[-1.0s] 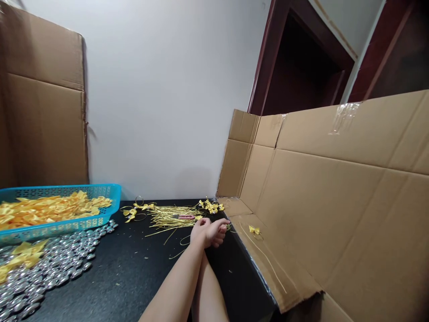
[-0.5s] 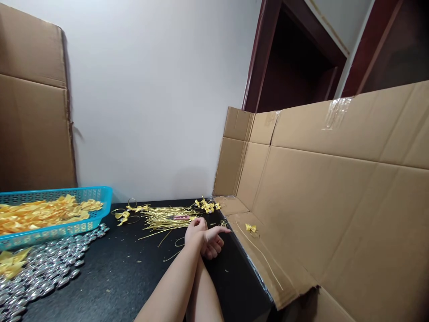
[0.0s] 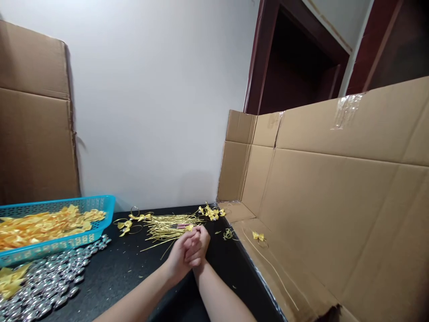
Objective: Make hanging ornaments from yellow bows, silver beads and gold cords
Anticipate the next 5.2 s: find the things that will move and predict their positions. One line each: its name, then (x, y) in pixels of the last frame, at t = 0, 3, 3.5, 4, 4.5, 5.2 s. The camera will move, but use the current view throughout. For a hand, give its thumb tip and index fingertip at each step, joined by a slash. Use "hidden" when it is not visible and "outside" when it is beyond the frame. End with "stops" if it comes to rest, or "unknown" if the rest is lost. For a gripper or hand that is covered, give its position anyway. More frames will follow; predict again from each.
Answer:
yellow bow with gold cord: (190, 228) (148, 265) (146, 301) (148, 306) (136, 312) outside
right hand: (190, 223)/(192, 219) (155, 261)/(151, 267) (164, 286)/(158, 291) outside (154, 315)/(151, 315) outside

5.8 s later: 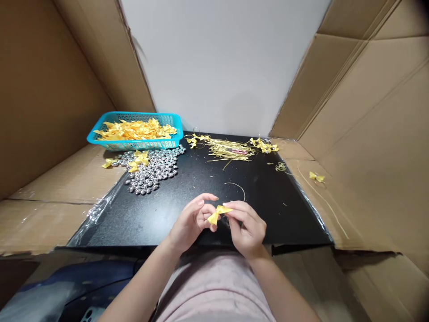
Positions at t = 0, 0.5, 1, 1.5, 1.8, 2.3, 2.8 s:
yellow bow with gold cord: (219, 214) (217, 210) (211, 203) (210, 203) (210, 204) (212, 204) (215, 210)
left hand: (210, 204)/(216, 203) (215, 211)/(217, 204) (211, 207)/(212, 196) (209, 208)/(209, 196) (211, 207)/(209, 195) (212, 206)/(211, 196) (217, 213)/(218, 201)
right hand: (231, 214)/(223, 215) (228, 214)/(222, 215) (223, 213)/(219, 205) (219, 209)/(214, 213) (220, 210)/(216, 215) (221, 211)/(216, 217) (221, 214)/(217, 220)

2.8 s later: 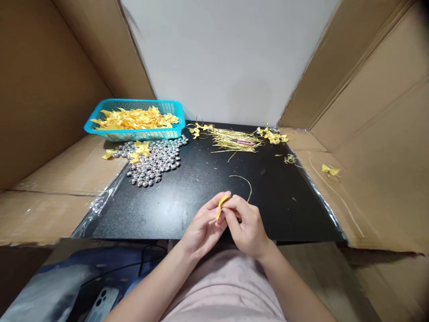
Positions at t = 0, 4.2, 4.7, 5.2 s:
yellow bow with gold cord: (221, 206) (245, 191) stops
brown and beige handbag: hidden outside (102, 311) (129, 289)
left hand: (222, 209)/(223, 196) outside outside unknown

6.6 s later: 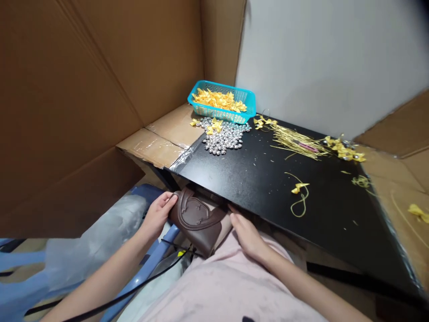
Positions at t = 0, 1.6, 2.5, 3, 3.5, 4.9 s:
brown and beige handbag: (200, 221) (190, 208) (210, 234) (221, 241) (227, 244) (227, 246)
left hand: (181, 196)/(177, 201) (162, 207)/(162, 204) (169, 215)/(180, 209) (211, 220)/(219, 213) (217, 210)/(222, 215) (222, 223)/(226, 213)
right hand: (226, 214)/(221, 211) (201, 194)/(201, 197) (224, 223)/(223, 220) (252, 265)/(236, 264) (269, 285)/(241, 274) (215, 245)/(229, 227)

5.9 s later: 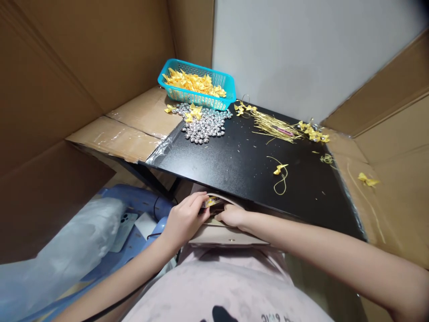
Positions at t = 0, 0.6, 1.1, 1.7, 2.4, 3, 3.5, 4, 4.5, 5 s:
brown and beige handbag: (221, 225) (220, 232) (224, 231) (223, 233) (223, 234) (228, 239) (239, 241) (250, 230) stops
white UHA candy box with pink end: hidden hidden hidden hidden hidden (246, 233) (262, 224) (248, 201) (249, 207) (243, 201)
yellow and white candy pack: (211, 202) (211, 202) (212, 202) (212, 203) (211, 210) (219, 222) hidden hidden hidden hidden
left hand: (204, 205)/(209, 201) (205, 205)/(209, 200) (208, 205)/(212, 200) (210, 208)/(213, 203) (204, 212)/(206, 205) (212, 226)/(213, 227) (228, 236)/(242, 218) (225, 187)/(219, 189) (227, 190)/(225, 187) (223, 191)/(216, 188)
right hand: (215, 218)/(214, 215) (223, 221)/(217, 210) (218, 211)/(220, 210) (215, 210)/(217, 211) unknown

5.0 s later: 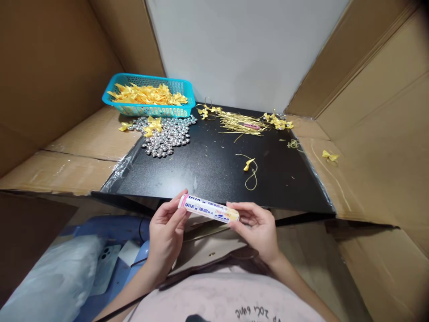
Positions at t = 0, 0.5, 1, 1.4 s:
white UHA candy box with pink end: (210, 209) (211, 212) (179, 203) (162, 194)
left hand: (185, 205)/(180, 202) (185, 210)/(185, 215) (142, 200)/(142, 201) (119, 179)/(117, 173)
right hand: (227, 225)/(231, 207) (228, 225)/(233, 210) (226, 227)/(233, 210) (218, 240)/(222, 216)

